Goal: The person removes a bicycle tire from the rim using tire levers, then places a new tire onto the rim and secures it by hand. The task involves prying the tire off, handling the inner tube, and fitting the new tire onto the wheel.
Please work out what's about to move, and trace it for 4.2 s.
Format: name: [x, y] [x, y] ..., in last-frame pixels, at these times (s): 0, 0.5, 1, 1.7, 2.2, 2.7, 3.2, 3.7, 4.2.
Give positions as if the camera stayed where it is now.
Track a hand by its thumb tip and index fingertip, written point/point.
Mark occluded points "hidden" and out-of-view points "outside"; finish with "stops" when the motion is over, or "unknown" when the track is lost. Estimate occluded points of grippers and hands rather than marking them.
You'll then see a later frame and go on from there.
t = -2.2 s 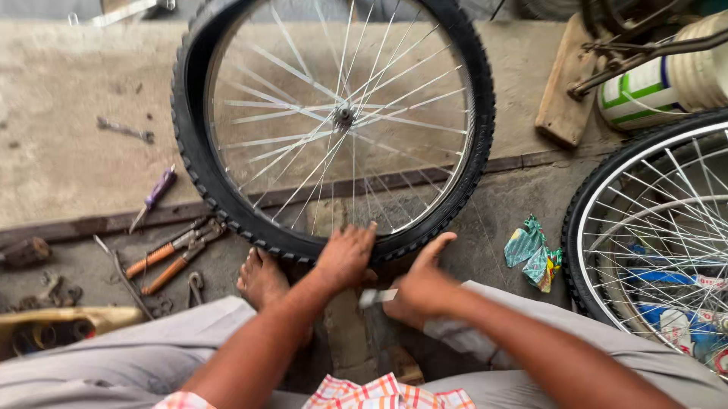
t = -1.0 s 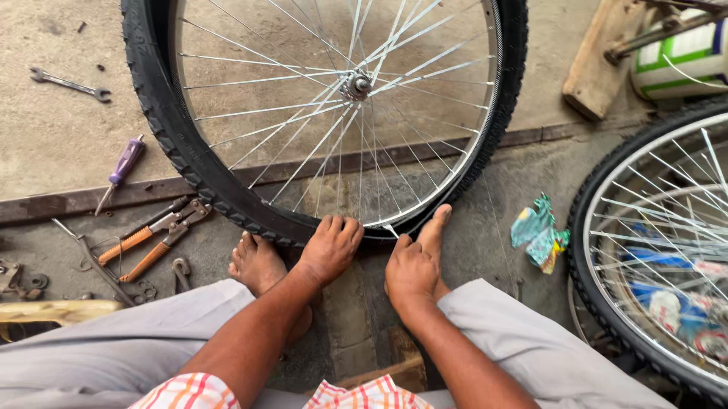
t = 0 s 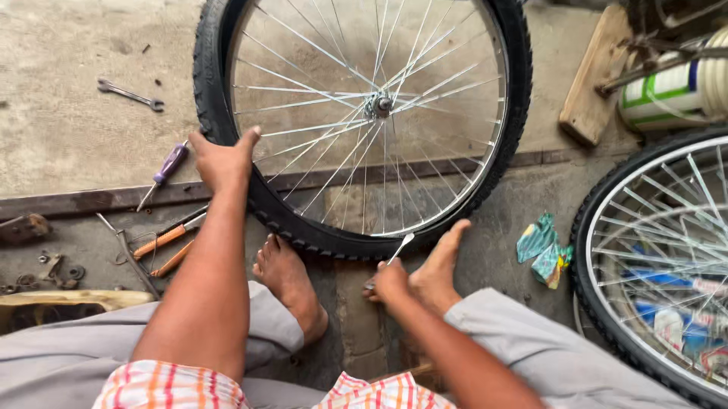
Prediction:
spoked bicycle wheel with black knobby tire: [379, 105] [372, 100] [375, 106] [380, 106] [378, 108] [373, 105] [378, 104] [358, 102] [358, 94]
flat metal tire lever: [395, 256] hidden hidden [366, 246] [364, 269] [401, 252] [404, 257] [414, 264] [337, 301]
left hand: [252, 133]/[196, 135] [232, 137]/[194, 125] [233, 143]/[198, 130] [241, 137]/[204, 131] [244, 138]/[202, 130] [241, 126]/[183, 116] [369, 231]/[365, 231] [381, 250]/[373, 241] [366, 277]/[370, 225]
right hand: [373, 270]/[374, 268] [367, 291]/[367, 286] [393, 222]/[395, 224] [374, 267]/[384, 252] [359, 283]/[362, 279] [390, 273]/[388, 274] [392, 271]/[391, 272] [406, 280]/[402, 281] [350, 330]/[348, 324]

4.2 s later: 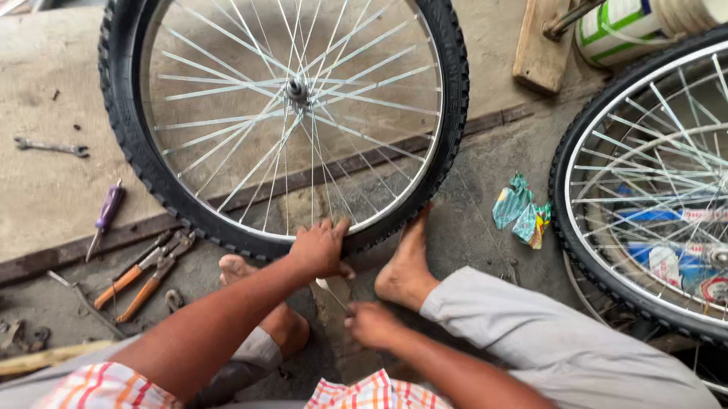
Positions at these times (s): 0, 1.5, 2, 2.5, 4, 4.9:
spoked bicycle wheel with black knobby tire: [297, 91] [296, 114] [299, 121] [302, 130] [333, 141] [333, 141]
green and yellow plastic tube wrapper: hidden outside outside hidden [342, 211] [336, 250]
left hand: [350, 270]/[344, 218] [227, 251]/[233, 223] outside outside [316, 199]/[319, 210] [330, 236]/[330, 225]
right hand: [353, 322]/[351, 316] [341, 255]/[333, 233] unknown

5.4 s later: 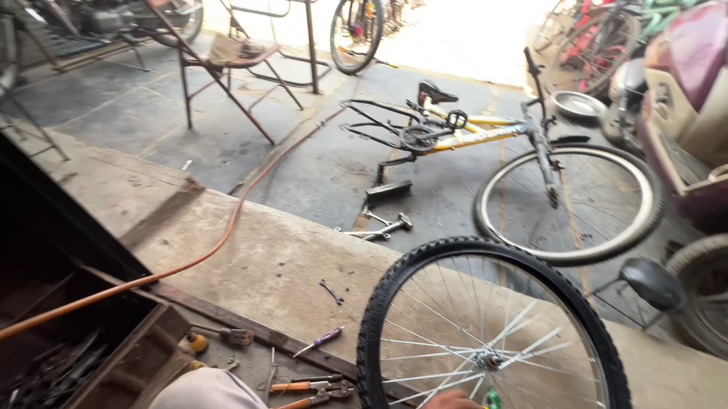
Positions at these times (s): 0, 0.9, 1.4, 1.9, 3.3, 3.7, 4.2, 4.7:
green and yellow plastic tube wrapper: [491, 400] [457, 391] [469, 380] [449, 390] outside [666, 386] stops
folded black inner tube: hidden hidden [480, 402] outside outside outside outside outside
small torn piece of green wrapper: hidden [573, 402] outside outside outside outside stops
right hand: [473, 392]/[475, 385] outside/[588, 407] [504, 402]/[508, 394] outside/[516, 399] outside [498, 408]/[503, 389] [517, 394]/[525, 395] outside/[551, 408]

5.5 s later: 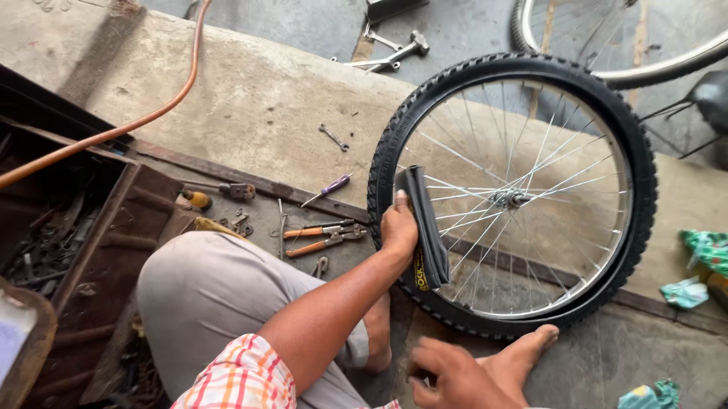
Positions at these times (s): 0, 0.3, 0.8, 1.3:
folded black inner tube: [423, 227] [424, 219] [367, 242] [435, 252]
left hand: [406, 191]/[414, 212] [455, 211]/[463, 234] [278, 217]/[286, 232] [159, 267]/[169, 275]
right hand: [430, 343]/[435, 331] [453, 279]/[463, 269] [369, 256]/[363, 238] [448, 265]/[447, 245]

